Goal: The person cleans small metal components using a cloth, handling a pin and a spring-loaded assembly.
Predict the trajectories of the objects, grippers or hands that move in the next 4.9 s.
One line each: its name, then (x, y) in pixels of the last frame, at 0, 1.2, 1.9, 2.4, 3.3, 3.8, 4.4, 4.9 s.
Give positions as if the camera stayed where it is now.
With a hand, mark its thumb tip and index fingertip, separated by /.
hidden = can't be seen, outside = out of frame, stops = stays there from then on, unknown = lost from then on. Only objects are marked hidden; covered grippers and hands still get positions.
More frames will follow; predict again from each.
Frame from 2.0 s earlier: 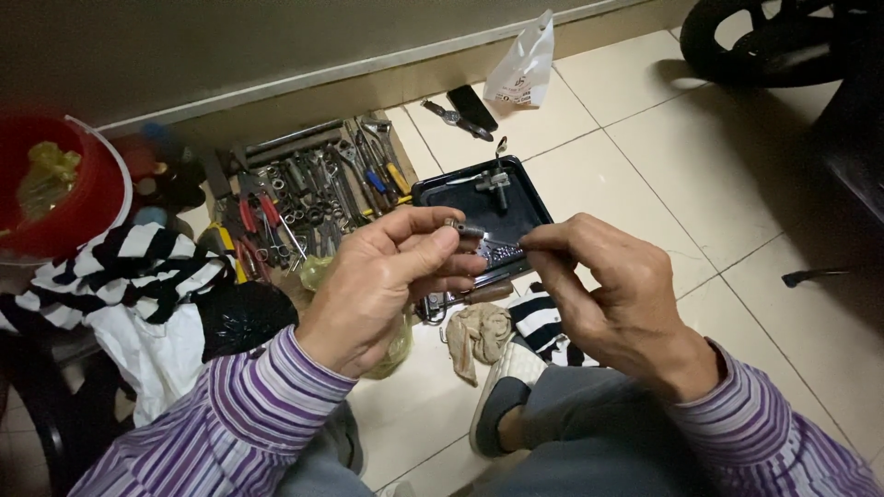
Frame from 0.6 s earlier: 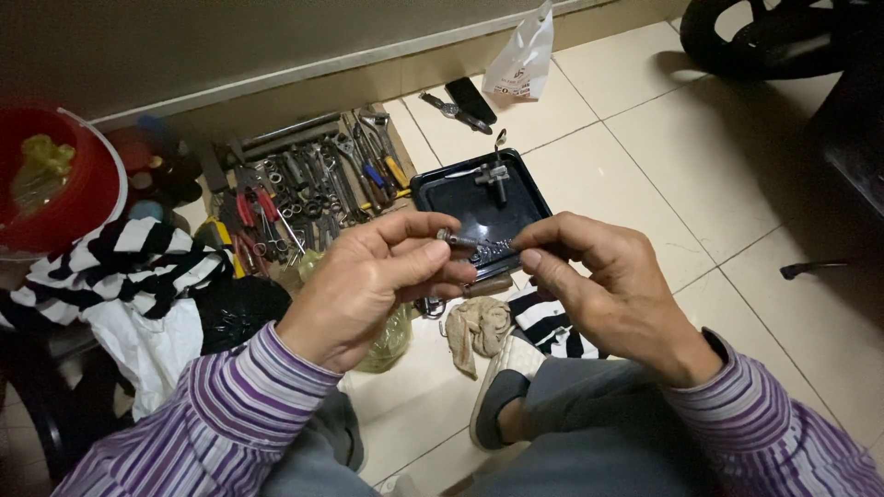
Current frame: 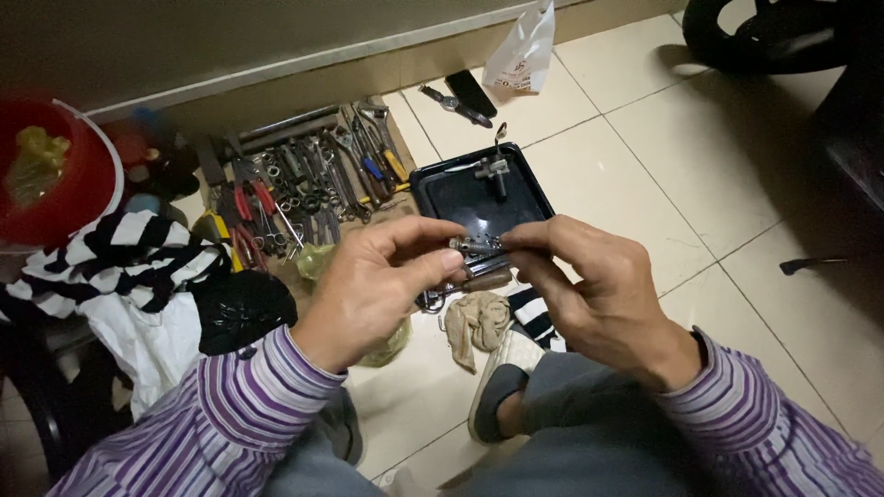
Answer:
hollow threaded metal bolt: (470, 244) (438, 236) (451, 247) (440, 238) (455, 260) (427, 238) (478, 241) (475, 225)
thin straight metal pin: (497, 247) (516, 238) (518, 232) (502, 267) (488, 300) hidden hidden hidden
beige rag: (475, 324) (475, 324) (475, 324) (475, 324) (475, 324) (448, 344) (454, 264) (470, 281)
left hand: (458, 261)/(471, 234) (420, 241)/(431, 241) (433, 249)/(443, 261) (422, 238)/(429, 260) (440, 256)/(440, 264) (413, 238)/(423, 249) (456, 245)/(466, 245) (453, 228)/(464, 243)
right hand: (513, 259)/(505, 242) (536, 244)/(525, 247) (541, 245)/(531, 247) (513, 303)/(505, 305) (500, 305)/(499, 309) (458, 335)/(455, 328) (501, 248)/(499, 251) (531, 243)/(524, 242)

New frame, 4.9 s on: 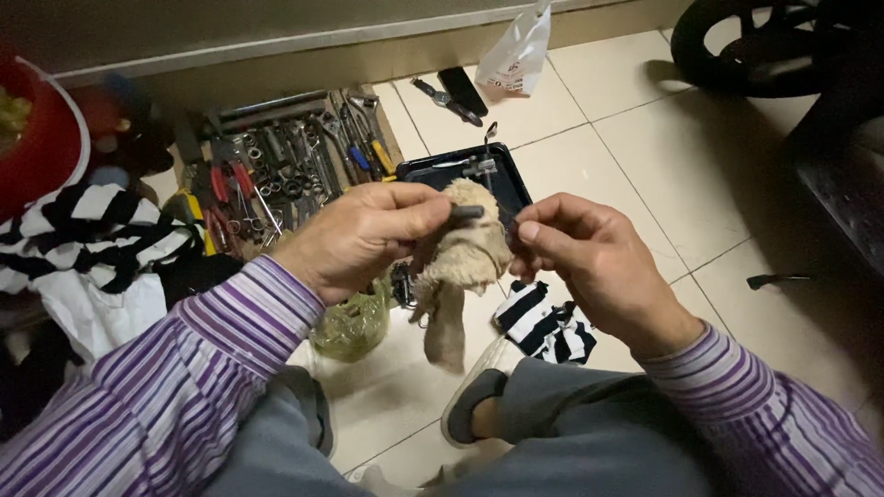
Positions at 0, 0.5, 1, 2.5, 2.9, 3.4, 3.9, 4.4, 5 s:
hollow threaded metal bolt: (467, 211) (494, 246) (474, 228) (421, 296) (415, 285) (430, 281) (433, 258) (437, 255) (421, 239)
thin straight metal pin: hidden hidden (520, 235) (439, 320) stops
beige rag: (463, 262) (461, 294) (443, 289) (400, 347) (398, 340) (407, 341) (416, 334) (412, 351) (412, 351)
left hand: (445, 212)/(454, 229) (481, 253)/(489, 245) (456, 242)/(464, 238) (414, 301)/(418, 309) (406, 287)/(409, 297) (422, 283)/(421, 294) (424, 265)/(429, 266) (426, 262)/(430, 257) (413, 247)/(416, 236)
right hand: (521, 233)/(514, 231) (496, 257)/(490, 232) (527, 262)/(525, 227) (452, 324)/(448, 321) (449, 318)/(444, 319) (435, 280)/(421, 275) (424, 311)/(413, 288) (499, 305)/(509, 306) (531, 323)/(542, 323)

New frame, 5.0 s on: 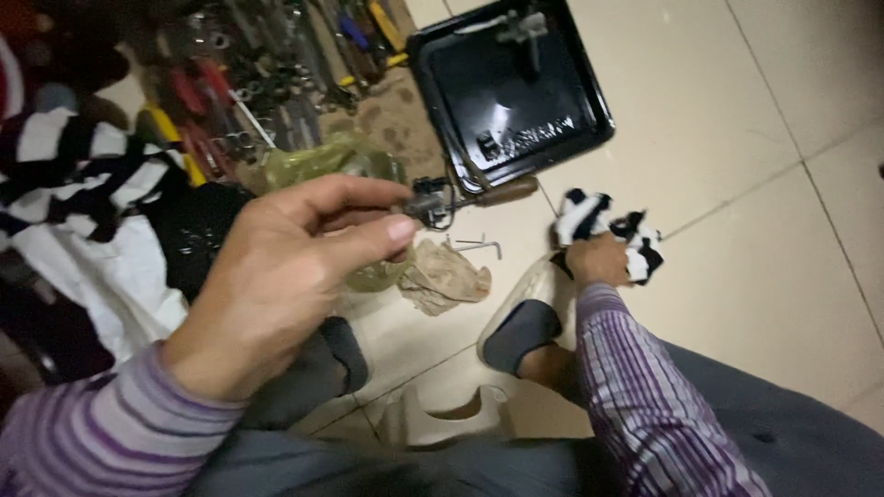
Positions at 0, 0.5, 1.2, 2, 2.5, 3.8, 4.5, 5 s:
hollow threaded metal bolt: (421, 204) (404, 226) (394, 201) (381, 181) (367, 187) (430, 281) (429, 278) hidden
wooden-handled screwdriver: (499, 193) (499, 193) (499, 193) (506, 222) (502, 230) stops
small metal ring washer: hidden hidden hidden hidden hidden hidden (611, 342) (560, 315)
left hand: (407, 225)/(415, 196) (398, 243)/(402, 209) (385, 223)/(389, 194) (366, 213)/(374, 174) (346, 216)/(355, 171) (426, 291)/(425, 278) (433, 279)/(429, 275) (455, 267)/(454, 264)
right hand: (582, 247)/(595, 244) (578, 254)/(596, 244) (481, 225)/(477, 200) (474, 224)/(475, 223) (467, 212)/(468, 203) (560, 231)/(571, 217) (617, 356)/(625, 344) (564, 326)/(566, 317)

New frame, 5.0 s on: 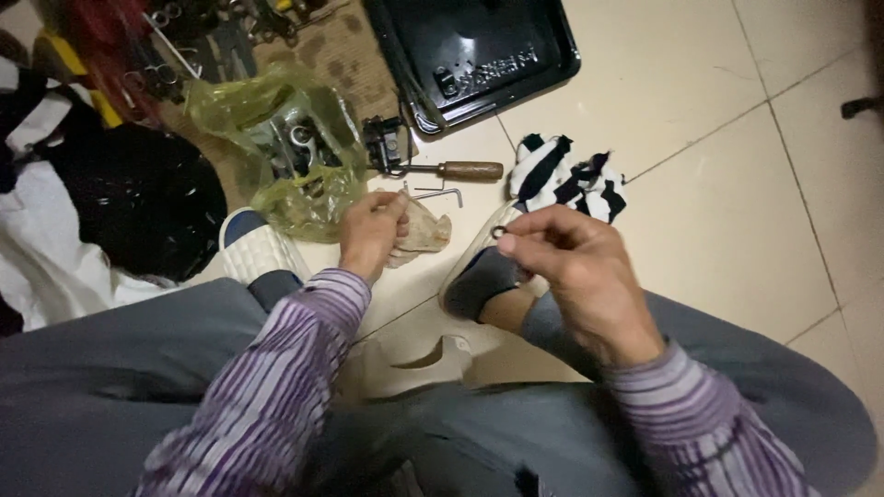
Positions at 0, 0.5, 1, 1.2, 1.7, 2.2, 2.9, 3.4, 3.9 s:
beige rag: (420, 231) (420, 231) (420, 231) (420, 231) (395, 205) (396, 210) (382, 211) (374, 221) (377, 220)
small metal ring washer: (499, 232) (464, 235) (434, 234) (433, 232) (401, 222) (388, 220) hidden hidden hidden
left hand: (402, 202)/(402, 200) (459, 219)/(462, 230) (429, 222)/(435, 229) (429, 219)/(433, 224) (394, 216)/(397, 219) (382, 213)/(385, 218) (391, 221)/(387, 221) (385, 237)/(400, 252) (388, 240)/(394, 237)
right hand: (502, 243)/(506, 234) (460, 249)/(469, 240) (433, 241)/(442, 223) (459, 207)/(465, 203) (432, 230)/(447, 226) (428, 231)/(437, 229) (390, 240)/(388, 219) (403, 237)/(395, 216) (410, 244)/(398, 229)

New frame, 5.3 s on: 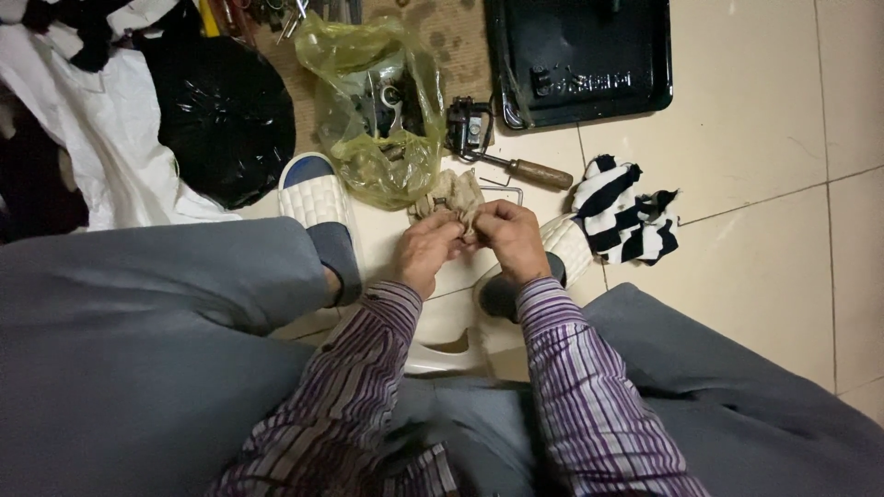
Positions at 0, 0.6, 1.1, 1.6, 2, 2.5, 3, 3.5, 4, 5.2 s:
left hand: (463, 227)/(460, 217) (468, 219)/(465, 214) (464, 219)/(461, 209) (465, 217)/(463, 216) (454, 213)/(452, 211) (464, 218)/(458, 211) (460, 210)/(457, 209) (458, 208)/(461, 206) (463, 215)/(464, 214) (462, 206)/(461, 205)

